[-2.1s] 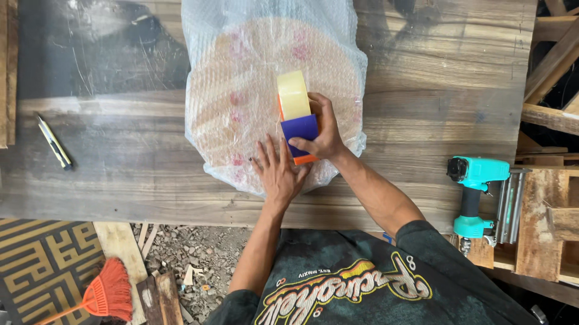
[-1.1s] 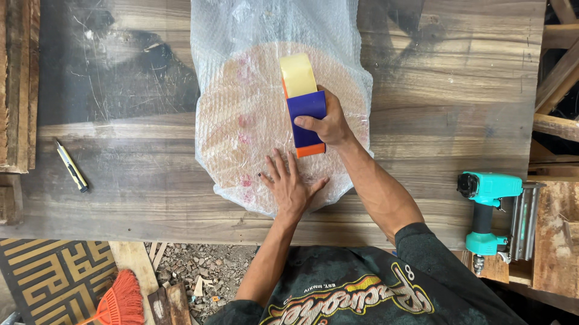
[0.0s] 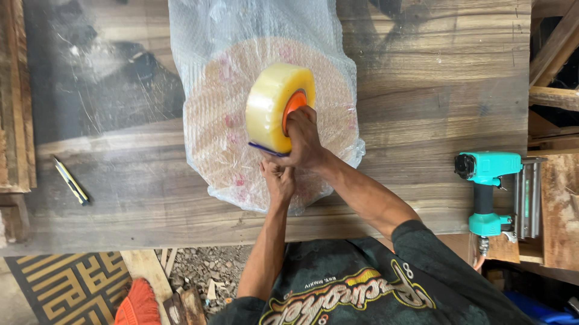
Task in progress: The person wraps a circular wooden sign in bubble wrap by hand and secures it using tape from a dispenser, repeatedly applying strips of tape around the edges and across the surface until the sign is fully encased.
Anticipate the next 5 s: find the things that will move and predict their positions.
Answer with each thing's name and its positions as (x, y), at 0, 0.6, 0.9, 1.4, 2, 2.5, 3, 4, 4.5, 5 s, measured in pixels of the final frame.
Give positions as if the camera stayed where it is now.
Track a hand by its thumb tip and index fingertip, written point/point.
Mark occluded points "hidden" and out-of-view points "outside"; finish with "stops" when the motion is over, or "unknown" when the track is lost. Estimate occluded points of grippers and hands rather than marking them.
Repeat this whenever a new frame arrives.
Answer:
blue and orange tape dispenser with tape roll: (280, 108) (324, 93) (331, 97) (335, 96) (356, 109) (416, 144) (415, 150) stops
round wooden sign in bubble wrap: (271, 122) (271, 122) (271, 122) (271, 122) (271, 122) (271, 122) (276, 120) (265, 128) (273, 130) (281, 109)
left hand: (293, 162)/(294, 163) (300, 155)/(297, 152) (304, 160)/(306, 157) (303, 152)/(275, 129) (314, 156)/(295, 137) (311, 166)/(284, 146) (272, 173)/(237, 163) (273, 196)/(244, 204) (266, 199)/(235, 200) (250, 160)/(213, 157)
right hand: (260, 160)/(287, 137) (296, 138)/(329, 118) (306, 139)/(337, 119) (310, 140)/(338, 119) (322, 143)/(353, 129) (381, 154)/(404, 143) (337, 128)/(363, 112) (328, 160)/(350, 145) (326, 188)/(342, 182) (309, 184)/(318, 182)

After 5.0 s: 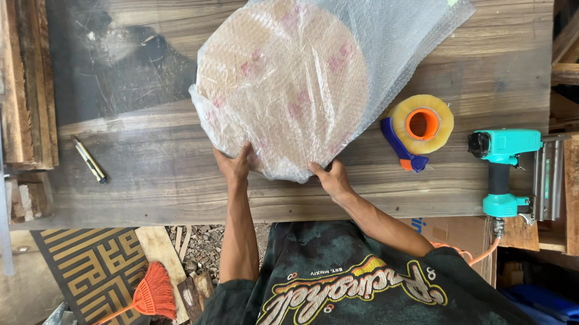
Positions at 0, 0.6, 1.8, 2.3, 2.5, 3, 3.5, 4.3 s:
blue and orange tape dispenser with tape roll: (419, 128) (419, 128) (419, 128) (419, 128) (419, 128) (419, 128) (430, 126) (436, 136)
round wooden sign in bubble wrap: (283, 88) (275, 89) (273, 86) stops
left hand: (253, 140)/(216, 138) (264, 161)/(252, 170) (294, 169)/(280, 170) (307, 164)/(311, 138) (307, 164)/(317, 142) (316, 175)/(312, 153) (395, 180)/(379, 165) (396, 173)/(397, 175)
right hand: (311, 164)/(320, 163) (314, 163)/(322, 158) (306, 173)/(310, 167) (301, 166)/(299, 174) (303, 164)/(300, 172) (368, 145)/(388, 127) (393, 148)/(417, 117) (430, 123)/(451, 112)

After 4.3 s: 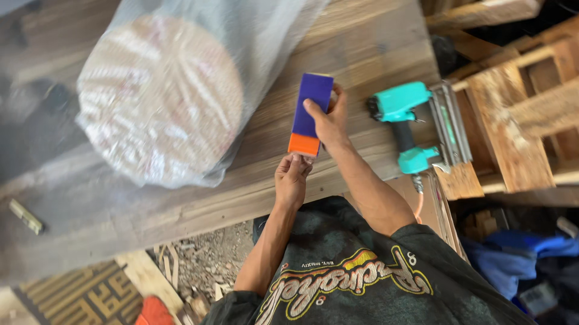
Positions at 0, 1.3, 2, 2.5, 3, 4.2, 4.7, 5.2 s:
blue and orange tape dispenser with tape roll: (312, 113) (138, 145) (131, 136) (140, 130) (138, 113) (121, 89) (123, 95) (115, 74)
left hand: (299, 157)/(300, 158) (217, 175)/(223, 173) (181, 173)/(180, 177) (200, 171)/(199, 157) (199, 168)/(194, 172) (188, 145)/(179, 137) (185, 141)/(186, 137) (196, 140)/(191, 139)
right hand: (306, 101)/(329, 86) (153, 184)/(155, 133) (136, 158)/(142, 111) (142, 149)/(153, 103) (139, 138)/(145, 92) (119, 116)/(126, 84) (127, 136)/(135, 104) (119, 122)/(126, 90)

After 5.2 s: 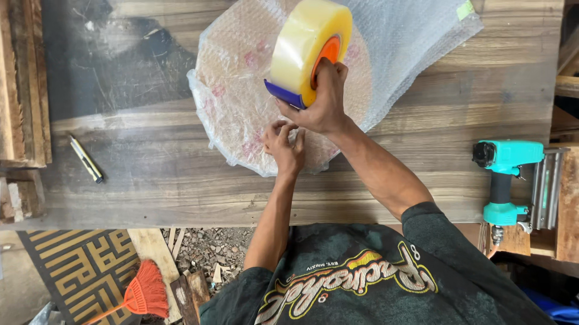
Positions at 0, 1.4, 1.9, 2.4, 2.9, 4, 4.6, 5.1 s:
blue and orange tape dispenser with tape roll: (309, 54) (384, 131) (388, 142) (348, 137) (335, 115) (328, 145) (319, 132) (305, 104)
left hand: (302, 131)/(298, 128) (333, 178)/(327, 136) (363, 181)/(356, 165) (341, 199)/(339, 192) (341, 219)/(337, 213) (313, 164)/(313, 166) (329, 165)/(329, 169) (320, 162)/(301, 145)
right hand: (279, 102)/(309, 73) (366, 157)/(384, 128) (377, 133)/(388, 133) (340, 123)/(346, 127) (327, 112)/(324, 102) (330, 187)/(333, 150) (318, 169)/(324, 135) (297, 139)/(302, 102)

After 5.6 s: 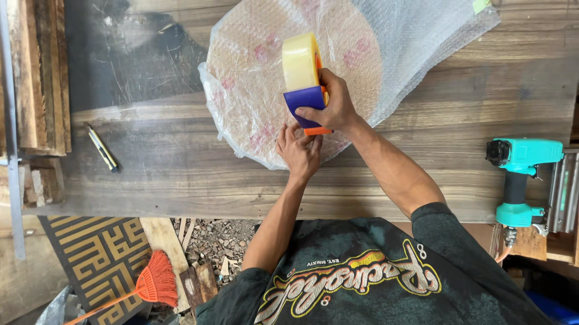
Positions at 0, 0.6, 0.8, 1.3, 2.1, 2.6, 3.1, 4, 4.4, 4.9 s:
blue and orange tape dispenser with tape roll: (304, 82) (310, 66) (299, 74) (289, 98) (371, 77) (375, 124) (399, 149) (399, 160) stops
left hand: (322, 137)/(318, 137) (321, 139)/(320, 141) (321, 139)/(318, 142) (315, 144)/(311, 142) (321, 133)/(293, 112) (312, 121)/(298, 104) (266, 128)/(230, 117) (250, 132)/(233, 130) (309, 163)/(268, 166) (299, 160)/(264, 161)
right hand: (296, 111)/(309, 87) (300, 79)/(308, 60) (278, 122)/(302, 91) (267, 136)/(286, 119) (329, 119)/(369, 100) (346, 156)/(374, 135) (367, 169)/(392, 156) (334, 159)/(360, 132) (357, 133)/(382, 105) (356, 131)/(379, 105)

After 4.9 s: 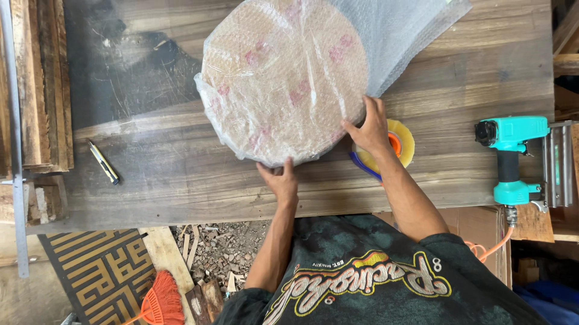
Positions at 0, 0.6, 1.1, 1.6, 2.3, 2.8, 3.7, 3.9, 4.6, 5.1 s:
round wooden sign in bubble wrap: (283, 79) (266, 66) (264, 65) (231, 83) (201, 58) (189, 46) (202, 42) (206, 43) (203, 59) (201, 67)
left hand: (289, 157)/(257, 163) (263, 143)/(250, 152) (269, 139)/(266, 151) (275, 144)/(257, 165) (244, 127)/(227, 143) (231, 120)/(212, 130) (338, 118)/(336, 124) (333, 127)/(332, 130) (322, 158)/(321, 155) (318, 164)/(316, 158)
right hand: (341, 124)/(361, 98) (346, 86)/(368, 77) (342, 82)/(350, 81) (288, 144)/(295, 142) (322, 134)/(325, 133) (345, 133)/(354, 128) (366, 134)/(368, 115) (364, 139)/(366, 113) (352, 152)/(334, 140) (342, 154)/(330, 150)

